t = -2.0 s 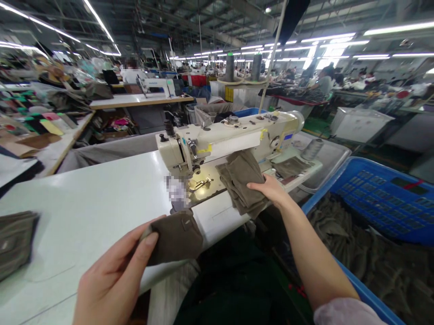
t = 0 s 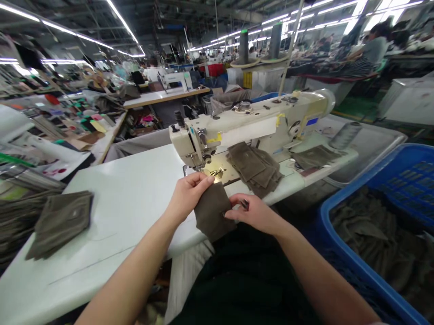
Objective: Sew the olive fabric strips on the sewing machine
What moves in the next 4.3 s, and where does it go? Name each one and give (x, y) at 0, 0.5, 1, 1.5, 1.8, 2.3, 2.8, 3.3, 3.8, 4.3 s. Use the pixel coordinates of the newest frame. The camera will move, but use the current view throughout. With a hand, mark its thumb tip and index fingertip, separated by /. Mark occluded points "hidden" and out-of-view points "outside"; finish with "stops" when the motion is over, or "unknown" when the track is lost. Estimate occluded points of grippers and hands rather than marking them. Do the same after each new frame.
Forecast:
olive fabric strip with label: (214, 211) (199, 212) (197, 211) (200, 210) (203, 210) (203, 209) (202, 208) (202, 206) (197, 198) (196, 194)
small thread snips: (244, 205) (252, 218) (236, 216) (239, 224) (235, 226) hidden hidden hidden hidden hidden
left hand: (216, 179)/(211, 189) (191, 184)/(188, 184) (185, 185)/(184, 186) (189, 178)/(190, 180) (199, 181)/(199, 184) (198, 178)/(198, 182) (198, 177)/(198, 180) (198, 176)/(196, 180) (207, 223)/(214, 218) (210, 225)/(215, 215)
right hand: (226, 213)/(226, 207) (232, 225)/(233, 223) (224, 220)/(228, 219) (218, 221)/(226, 221) (220, 225)/(219, 225) (223, 220)/(216, 221) (222, 219)/(216, 221) (221, 217)/(216, 219) (226, 221)/(214, 219) (227, 216)/(214, 214)

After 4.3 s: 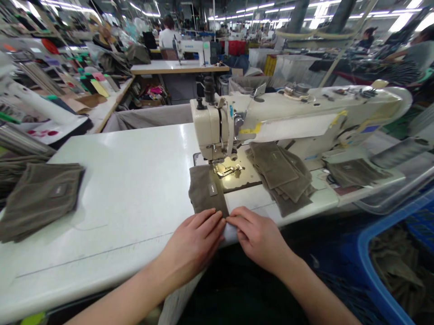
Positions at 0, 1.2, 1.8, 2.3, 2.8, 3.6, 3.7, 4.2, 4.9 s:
olive fabric strip with label: (207, 191) (199, 165) (194, 154) (192, 152) (162, 156) stops
olive fabric strip with label: hidden (294, 170) (296, 189) (282, 207) (229, 214) (210, 218) (210, 218) (209, 210) (210, 207)
small thread snips: hidden (342, 183) (351, 198) (341, 208) (276, 222) (243, 240) hidden hidden hidden
left hand: (221, 236)/(228, 222) (213, 197)/(217, 188) (212, 182)/(215, 178) (212, 179)/(214, 174) (192, 180)/(197, 178) (204, 180)/(205, 183) (206, 179)/(204, 183) (206, 173)/(204, 177) (207, 171)/(204, 176)
right hand: (243, 227)/(227, 222) (318, 162)/(318, 167) (322, 174)/(320, 178) (305, 196)/(304, 196) (252, 219)/(256, 226) (230, 240)/(231, 231) (231, 243)/(227, 235) (235, 232)/(225, 226) (236, 230)/(228, 229)

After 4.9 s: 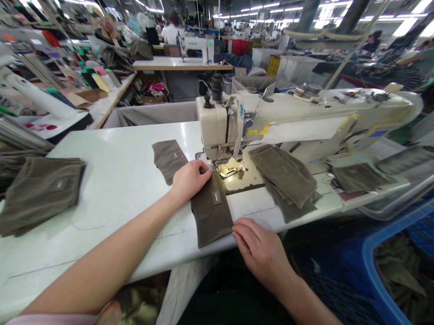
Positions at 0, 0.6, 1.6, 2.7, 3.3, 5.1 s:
olive fabric strip with label: (212, 209) (211, 206) (209, 189) (200, 167) (198, 159) (197, 157)
olive fabric strip with label: hidden hidden hidden (296, 194) (296, 233) hidden
small thread snips: hidden hidden hidden (365, 209) (358, 224) hidden
left hand: (209, 171)/(206, 176) (209, 169)/(205, 170) (222, 234)/(229, 224) (216, 206)/(223, 199) (213, 193)/(220, 188) (180, 164)/(174, 167)
right hand: (238, 233)/(230, 232) (242, 231)/(230, 231) (257, 215)/(246, 208) (323, 188)/(325, 189) (315, 214)/(316, 214) unknown

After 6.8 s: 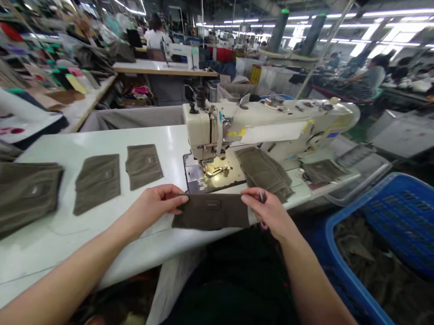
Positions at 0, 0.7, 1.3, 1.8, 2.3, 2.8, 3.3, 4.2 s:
olive fabric strip with label: (212, 211) (199, 214) (199, 208) (198, 205) (198, 204) (198, 202) (197, 192) (194, 178)
small thread snips: (262, 200) (240, 232) hidden hidden hidden hidden hidden (283, 182)
left hand: (190, 199)/(185, 200) (203, 175)/(200, 180) (199, 173)/(198, 176) (199, 170)/(196, 176) (200, 170)/(198, 174) (198, 169)/(196, 170) (202, 239)/(215, 225) (207, 214)/(212, 207)
right hand: (242, 196)/(241, 195) (220, 232)/(224, 240) (227, 229)/(214, 227) (223, 227)/(216, 229) (225, 227)/(216, 229) (225, 226)/(217, 227) (229, 229)/(216, 223) (275, 178)/(280, 177)

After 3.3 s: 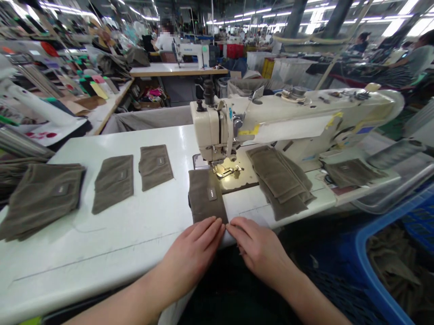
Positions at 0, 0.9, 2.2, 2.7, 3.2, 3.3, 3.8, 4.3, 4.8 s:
olive fabric strip with label: (206, 196) (203, 182) (195, 158) (192, 154) (191, 152) (189, 152) (165, 164) stops
olive fabric strip with label: (277, 175) (276, 175) (278, 175) (278, 176) (291, 198) (295, 205) (222, 271) (230, 217) (215, 205)
small thread snips: hidden (302, 186) (313, 182) (329, 190) (356, 203) (365, 207) (316, 203) (286, 201) (277, 208)
left hand: (212, 244)/(225, 230) (217, 218)/(223, 211) (210, 186)/(217, 182) (209, 178)/(213, 176) (207, 179)/(212, 172) (203, 180)/(208, 172) (209, 239)/(223, 205) (207, 211)/(205, 211) (193, 176)/(191, 176)
right hand: (241, 236)/(226, 229) (293, 181)/(298, 179) (301, 173)/(302, 173) (304, 171)/(302, 175) unknown

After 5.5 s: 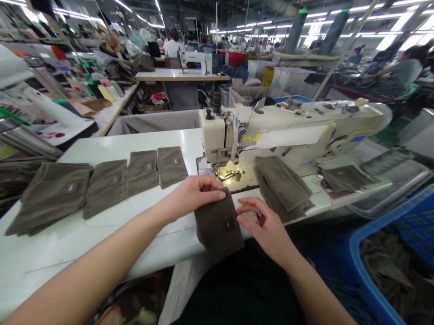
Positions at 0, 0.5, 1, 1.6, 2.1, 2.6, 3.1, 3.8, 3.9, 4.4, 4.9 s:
olive fabric strip with label: (218, 226) (216, 217) (213, 212) (211, 209) (210, 207) (209, 198) (208, 191) (205, 175) (203, 174) (201, 165) (197, 157)
olive fabric strip with label: hidden hidden hidden (285, 182) (285, 182) (285, 182) (285, 182) (280, 182) (281, 182) (304, 197) (302, 201)
small thread snips: (260, 218) (252, 237) hidden hidden hidden hidden hidden (307, 194) (310, 192) (355, 206) (353, 210)
left hand: (228, 196)/(223, 197) (214, 178)/(212, 182) (212, 175)/(210, 179) (212, 174)/(210, 177) (212, 171)/(208, 174) (216, 243)/(227, 230) (222, 231)/(226, 219) (219, 209)/(222, 201) (218, 206)/(222, 199) (217, 193)/(220, 189) (215, 182)/(217, 179)
right hand: (239, 216)/(238, 208) (237, 231)/(235, 225) (240, 233)/(230, 231) (237, 232)/(230, 235) (234, 230)/(228, 232) (242, 240)/(228, 231) (249, 218)/(239, 213) (297, 188)/(298, 193) (300, 186)/(300, 191) (325, 190)/(327, 196) (319, 195)/(323, 199)

